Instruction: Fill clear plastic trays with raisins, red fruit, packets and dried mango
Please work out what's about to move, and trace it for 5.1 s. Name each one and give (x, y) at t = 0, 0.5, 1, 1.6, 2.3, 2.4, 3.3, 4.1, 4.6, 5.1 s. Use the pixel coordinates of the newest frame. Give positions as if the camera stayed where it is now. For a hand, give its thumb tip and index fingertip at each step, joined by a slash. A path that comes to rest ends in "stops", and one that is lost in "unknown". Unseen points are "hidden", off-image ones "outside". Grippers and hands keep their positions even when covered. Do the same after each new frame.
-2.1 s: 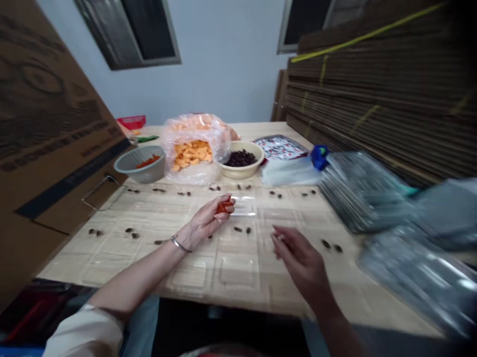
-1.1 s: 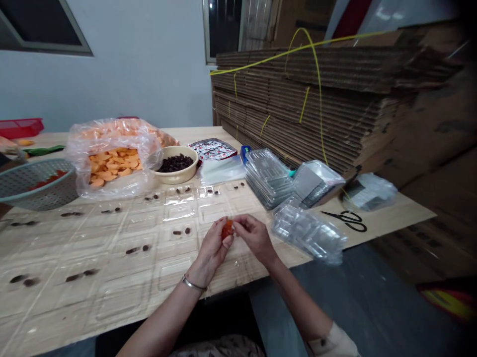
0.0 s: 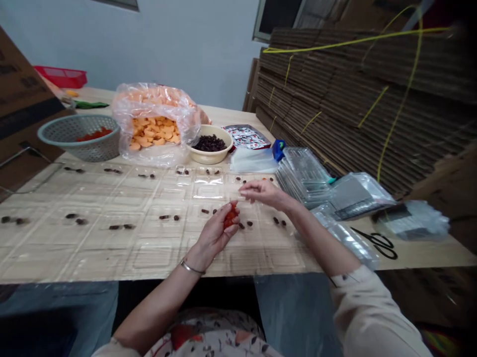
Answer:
handful of red dried fruit: (230, 216) (230, 217) (219, 221) (225, 221) (213, 223) (213, 223) (212, 222) (208, 216) stops
red dried fruit piece: hidden (256, 179) (261, 179) (266, 180) stops
left hand: (235, 205)/(236, 205) (237, 205)/(239, 203) (225, 208)/(229, 205) (228, 204)/(232, 201) (218, 211)/(222, 208) (218, 211)/(222, 208) (211, 203)/(215, 213) (208, 199)/(212, 210) (210, 199)/(212, 208) unknown
right hand: (240, 192)/(238, 192) (259, 181)/(254, 181) (257, 176)/(259, 174) (228, 214)/(224, 207) (255, 179)/(254, 179) (254, 178)/(256, 178) (216, 218)/(208, 219) (211, 211)/(211, 214) (210, 215)/(211, 210) (216, 217)/(210, 215)

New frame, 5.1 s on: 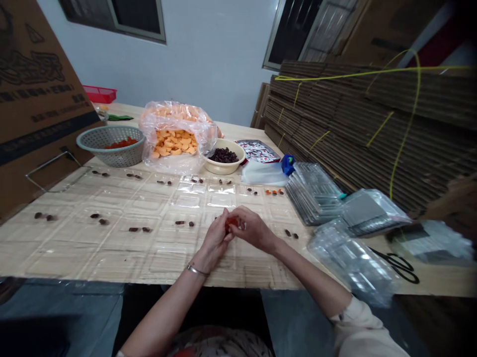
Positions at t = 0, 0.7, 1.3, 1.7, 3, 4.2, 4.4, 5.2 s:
handful of red dried fruit: (223, 224) (219, 226) (212, 230) (207, 229) (202, 224) (185, 222) (185, 219) (182, 225)
right hand: (233, 224)/(229, 221) (244, 186)/(242, 188) (242, 185)/(241, 186) (219, 180)/(219, 181) (210, 221)/(204, 223) (198, 216)/(191, 217) (197, 217)/(188, 218) (212, 180)/(215, 182)

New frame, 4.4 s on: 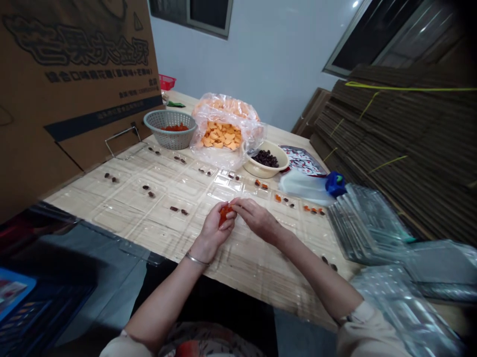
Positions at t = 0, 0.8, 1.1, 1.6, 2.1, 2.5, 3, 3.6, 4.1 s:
handful of red dried fruit: (224, 213) (220, 217) (216, 217) (218, 218) (228, 222) (225, 218) (204, 222) (198, 210) (199, 216)
red dried fruit piece: hidden (251, 180) (251, 181) (265, 187) stops
red dried fruit piece: hidden hidden hidden hidden hidden (228, 204) (230, 175) stops
red dried fruit piece: hidden hidden hidden hidden hidden hidden hidden (208, 211) (238, 177)
left hand: (229, 205)/(230, 204) (225, 208)/(230, 204) (221, 206)/(226, 201) (221, 205)/(219, 209) (233, 207)/(227, 213) (224, 207)/(227, 211) (205, 208)/(206, 214) (189, 199)/(193, 201) (199, 204)/(200, 204)
right hand: (237, 215)/(227, 212) (251, 180)/(252, 183) (250, 178)/(249, 181) (222, 217)/(215, 218) (228, 225)/(225, 226) (233, 204)/(230, 203) (234, 173)/(231, 174) (215, 206)/(216, 203) (239, 175)/(235, 176)

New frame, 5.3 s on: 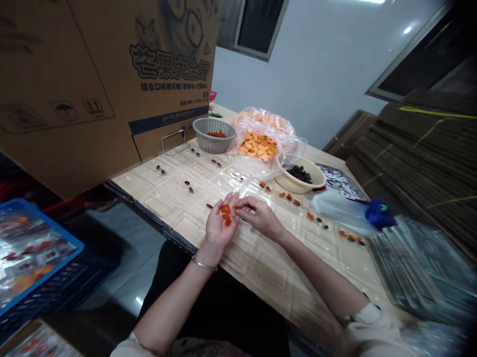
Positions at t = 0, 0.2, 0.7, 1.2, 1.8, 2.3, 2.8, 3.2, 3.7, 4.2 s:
handful of red dried fruit: (226, 214) (226, 207) (218, 209) (211, 208) (208, 202) (198, 206) (192, 209) (196, 202) (197, 206) hidden
red dried fruit piece: hidden (230, 214) (249, 174) (242, 168) (238, 173) stops
left hand: (225, 199)/(232, 189) (222, 196)/(229, 190) (218, 199)/(220, 196) (212, 199)/(213, 194) (204, 192)/(211, 181) (197, 198)/(201, 186) (187, 198)/(194, 188) (184, 187)/(196, 177) (186, 186)/(197, 177) (158, 188)/(160, 180)
right hand: (237, 211)/(235, 210) (231, 218)/(228, 216) (248, 177)/(248, 177) (243, 172)/(240, 171) (206, 199)/(205, 200) (227, 163)/(227, 163) (230, 169)/(229, 170) (197, 197)/(188, 195) (192, 207)/(188, 209) (216, 155)/(218, 153)

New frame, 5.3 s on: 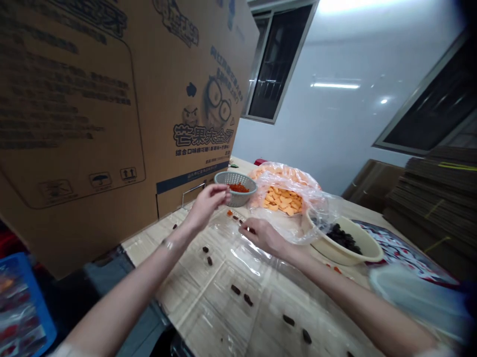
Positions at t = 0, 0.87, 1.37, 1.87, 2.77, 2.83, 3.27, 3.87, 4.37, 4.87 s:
handful of red dried fruit: hidden hidden hidden (246, 177) (217, 306) (217, 301) (218, 294) (218, 278) (158, 292) (150, 286)
red dried fruit piece: hidden hidden hidden hidden hidden hidden hidden (235, 233) (222, 201) (216, 203)

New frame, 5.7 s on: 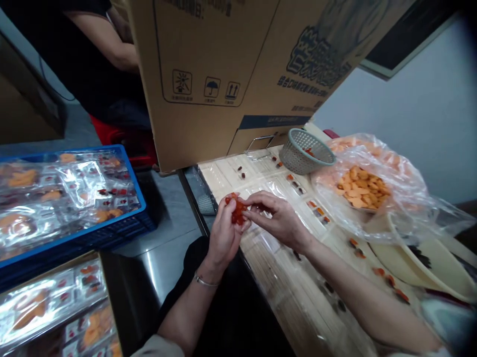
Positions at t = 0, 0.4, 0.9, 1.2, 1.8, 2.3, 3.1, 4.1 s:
handful of red dried fruit: (237, 209) (246, 216) (251, 215) (243, 213) (226, 202) (225, 202) (267, 224) (217, 214)
red dried fruit piece: hidden hidden (260, 211) (273, 184) (272, 150) stops
red dried fruit piece: hidden hidden hidden hidden hidden hidden (275, 209) (241, 157)
left hand: (236, 201)/(238, 197) (242, 205)/(245, 202) (254, 208)/(251, 204) (248, 206)/(245, 201) (229, 195)/(226, 193) (226, 195)/(224, 191) (275, 218)/(271, 207) (220, 204)/(221, 195)
right hand: (244, 214)/(241, 207) (259, 216)/(259, 204) (265, 213)/(263, 205) (278, 180)/(276, 180) (272, 151)/(271, 151) unknown

